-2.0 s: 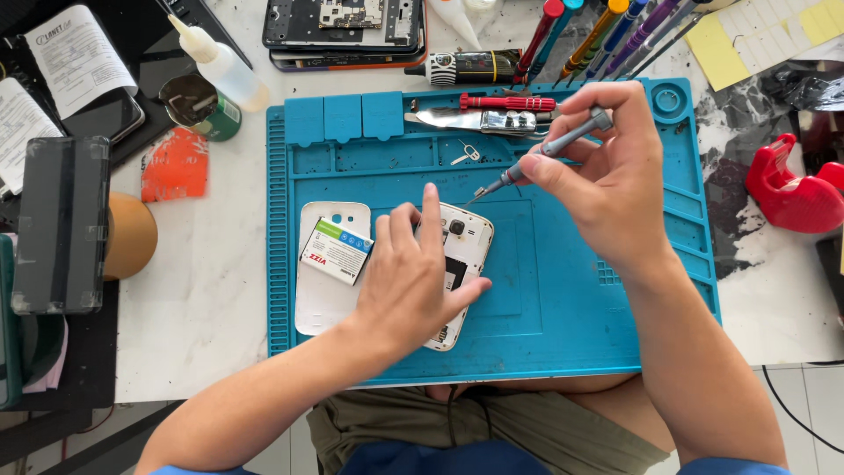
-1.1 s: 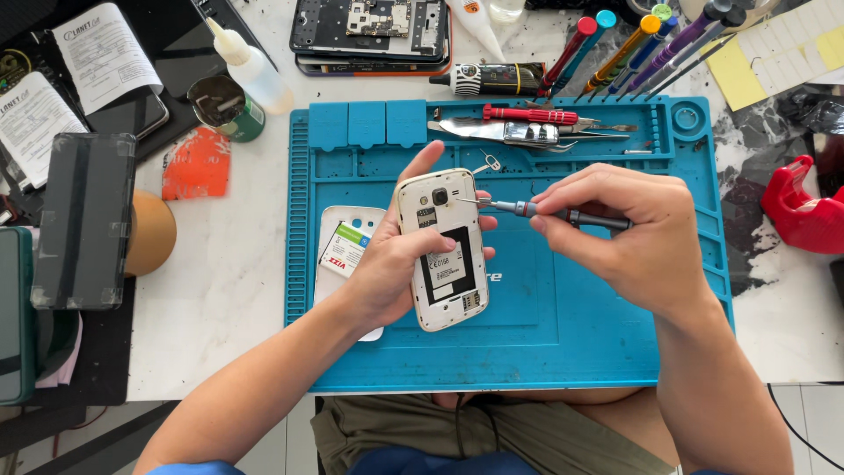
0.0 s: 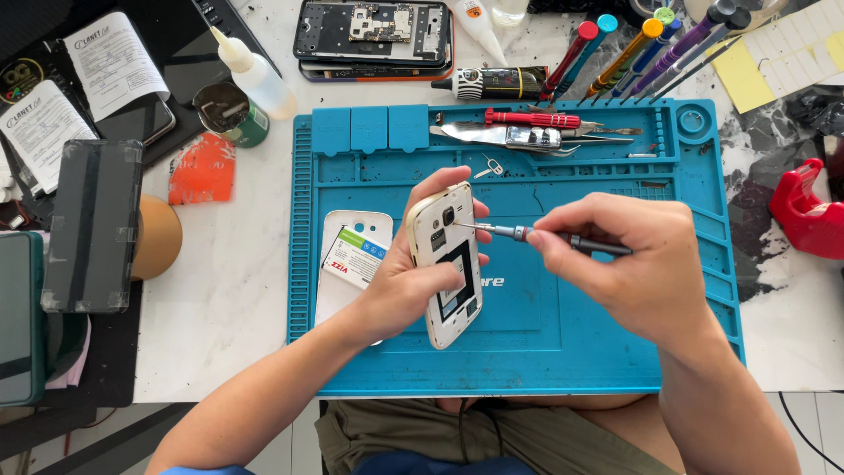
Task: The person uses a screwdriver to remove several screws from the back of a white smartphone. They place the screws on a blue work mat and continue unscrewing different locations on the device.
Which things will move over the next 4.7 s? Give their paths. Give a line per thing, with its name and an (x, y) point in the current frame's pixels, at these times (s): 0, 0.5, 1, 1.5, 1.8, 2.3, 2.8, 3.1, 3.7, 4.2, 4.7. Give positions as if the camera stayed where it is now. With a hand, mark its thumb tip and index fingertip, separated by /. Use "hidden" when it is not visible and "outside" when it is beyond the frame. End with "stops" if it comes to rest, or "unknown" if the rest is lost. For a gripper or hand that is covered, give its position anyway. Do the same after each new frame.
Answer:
white smartphone: (446, 265) (449, 271) (446, 275) (435, 276) (409, 284) (422, 285) (435, 292) (436, 292) (438, 295) (441, 295) (453, 288)
gray-blue precision screwdriver: (543, 239) (544, 242) (539, 252) (524, 244) (512, 258) (518, 255) (530, 257) (529, 257) (531, 257) (534, 256) (548, 254)
left hand: (462, 279)/(465, 174) (460, 282)/(478, 177) (422, 222)/(475, 182) (420, 207)/(464, 198) (415, 219)/(433, 231) (414, 206)/(440, 222) (430, 201)/(455, 226) (430, 199)/(455, 225) (440, 206)/(461, 230) (442, 206)/(466, 227) (443, 196)/(496, 197)
right hand: (532, 234)/(538, 233) (538, 259)/(549, 266) (536, 254)/(523, 256) (506, 273)/(501, 235) (505, 270)/(488, 255) (504, 270)/(502, 217) (516, 277)/(519, 277) (518, 255)/(518, 240) (527, 276)/(522, 258) (522, 275)/(509, 241) (546, 241)/(520, 232)

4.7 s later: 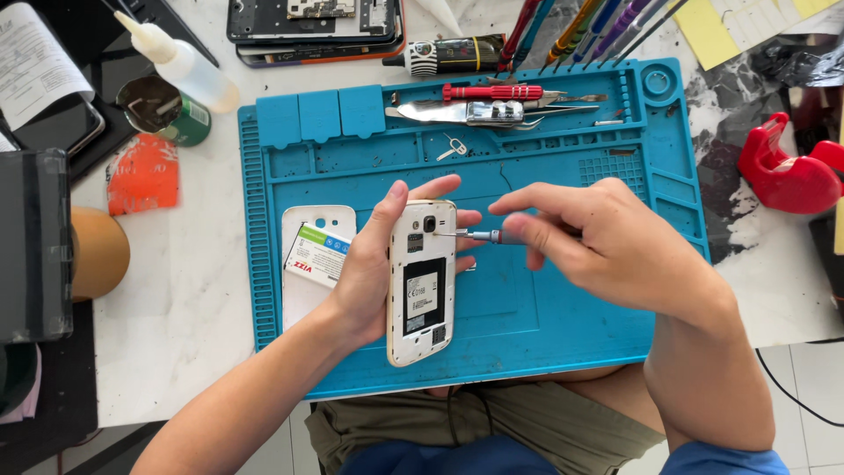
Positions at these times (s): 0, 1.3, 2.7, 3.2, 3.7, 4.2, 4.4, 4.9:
white smartphone: (422, 281) (424, 288) (425, 288) (435, 288) stops
gray-blue precision screwdriver: (517, 237) (512, 237) (470, 232) (490, 173) (478, 178) (483, 173) (482, 174) (475, 175)
left hand: (400, 185)/(462, 180) (397, 194)/(458, 183) (402, 197)/(456, 206) (451, 240)/(445, 196) (454, 232)/(459, 209) (410, 189)/(407, 189) (360, 166)/(363, 166) (357, 167)/(365, 164)
right hand: (513, 225)/(487, 216) (521, 256)/(481, 206) (462, 238)/(458, 234) (471, 214)/(471, 217) (463, 219)/(466, 225) (459, 206)/(459, 212) (456, 206)/(453, 211) (453, 210)/(449, 212)

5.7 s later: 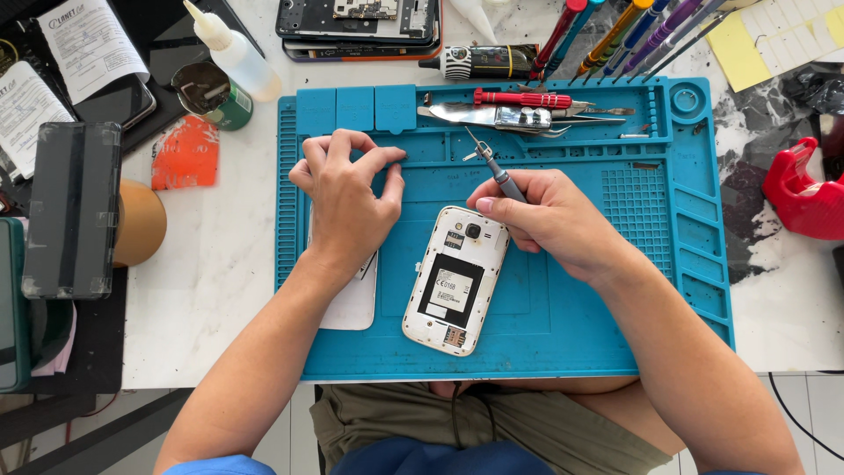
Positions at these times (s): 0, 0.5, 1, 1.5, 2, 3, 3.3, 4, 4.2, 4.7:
white smartphone: (456, 281) (456, 281) (458, 279) (456, 267) (423, 208) (438, 213) (444, 216) (434, 218) (435, 218) (428, 222)
gray-blue precision screwdriver: (501, 177) (502, 177) (511, 166) (534, 161) (527, 193) (538, 220) (543, 223) (535, 227) (537, 226) (545, 222)
left hand: (391, 169)/(400, 163) (391, 167)/(401, 157) (495, 290)/(430, 216) (491, 274)/(460, 193) (445, 194)/(457, 162) (455, 259)/(463, 149) (456, 257)/(473, 151) (444, 260)/(465, 161) (443, 261)/(468, 162) (431, 239)/(469, 142)
right hand: (476, 209)/(472, 209) (477, 208)/(473, 208) (493, 182)/(495, 203) (484, 206)/(527, 197) (522, 200)/(518, 187) (539, 215)/(536, 230) (536, 227)/(537, 224) (521, 234)/(525, 231) (519, 234)/(524, 230) (530, 239)/(533, 222)

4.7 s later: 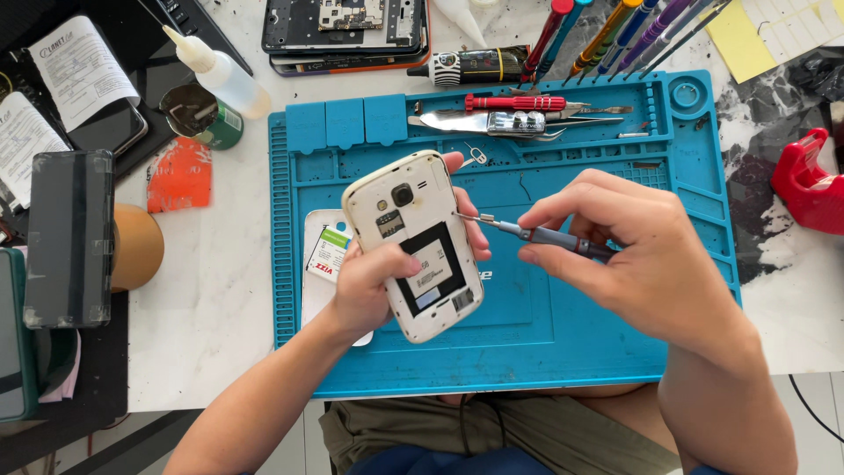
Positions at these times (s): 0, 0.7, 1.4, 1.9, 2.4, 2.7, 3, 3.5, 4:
white smartphone: (414, 245) (380, 269) (372, 265) (440, 269) (441, 266) (441, 266) (441, 266) (439, 268) (451, 273)
gray-blue precision screwdriver: (538, 236) (553, 245) (550, 240) (545, 210) (536, 242) (517, 246) (533, 197) (465, 215) (519, 181)
left hand: (419, 262)/(457, 156) (376, 283)/(446, 169) (366, 279)/(434, 159) (453, 254)/(429, 225) (449, 253)/(434, 185) (445, 239)/(445, 237) (387, 187)/(389, 214) (396, 192)/(381, 159) (385, 290)/(341, 199)
right hand: (523, 254)/(525, 237) (545, 271)/(546, 240) (551, 255)/(548, 234) (565, 209)/(527, 186) (542, 254)/(505, 227) (517, 263)/(490, 239) (528, 216)/(507, 219) (448, 255)/(479, 235) (477, 238)/(525, 209)

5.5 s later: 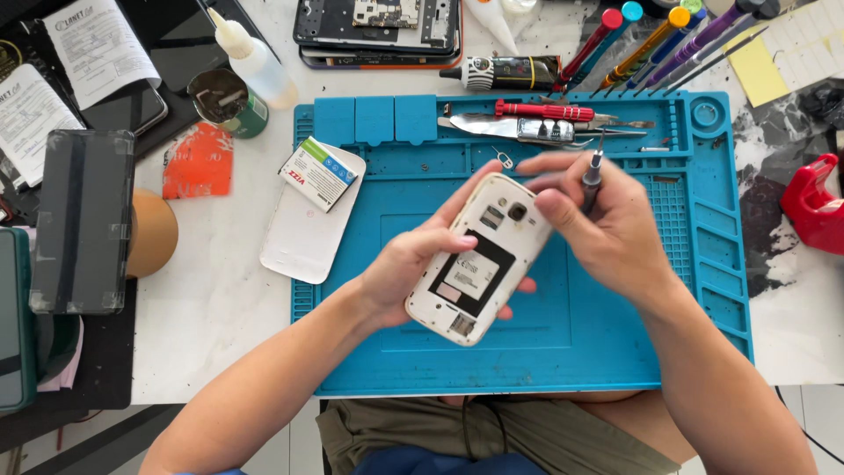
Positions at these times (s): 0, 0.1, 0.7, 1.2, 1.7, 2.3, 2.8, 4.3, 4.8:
white smartphone: (479, 259) (475, 248) (451, 242) (472, 288) (474, 287) stops
gray-blue precision screwdriver: (592, 175) (607, 149) (632, 149) (550, 217) (526, 222) (523, 228) (515, 230) (504, 201) (497, 209)
left hand: (477, 242)/(501, 165) (463, 230)/(491, 158) (430, 178)/(474, 148) (475, 215)/(528, 238) (472, 214)/(528, 248) (472, 212)/(525, 232) (469, 209)/(517, 207) (470, 207)/(525, 240) (473, 205)/(532, 235)
right hand: (542, 194)/(575, 210) (583, 163)/(577, 176) (621, 187)/(609, 130) (527, 237)/(616, 193) (501, 244)/(577, 213) (484, 249)/(582, 227) (479, 244)/(569, 229) (509, 217)/(543, 185) (500, 230)/(525, 199)

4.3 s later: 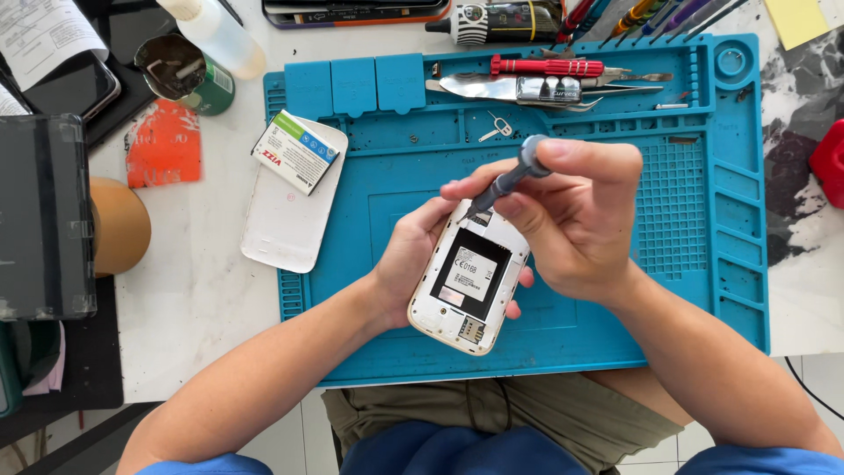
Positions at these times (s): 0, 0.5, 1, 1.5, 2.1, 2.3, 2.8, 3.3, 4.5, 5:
gray-blue precision screwdriver: (504, 183) (495, 194) (505, 182) (506, 183) (500, 196) (509, 200) (501, 189) (496, 189) (512, 234) (490, 234)
left hand: (466, 185)/(528, 220) (469, 183)/(535, 214) (466, 181)/(536, 202) (471, 187)/(515, 160) (473, 189)/(525, 206) (479, 192)/(536, 226) (473, 182)/(531, 215) (467, 180)/(531, 181) (463, 210)/(496, 221) (459, 252)/(483, 213)
right hand: (509, 200)/(550, 165) (500, 216)/(528, 183) (504, 203)/(545, 159) (496, 207)/(546, 165) (480, 255)/(538, 177) (509, 220)/(540, 193) (534, 189)/(528, 176) (539, 186)/(531, 173) (480, 253)/(553, 222) (473, 247)/(503, 213)

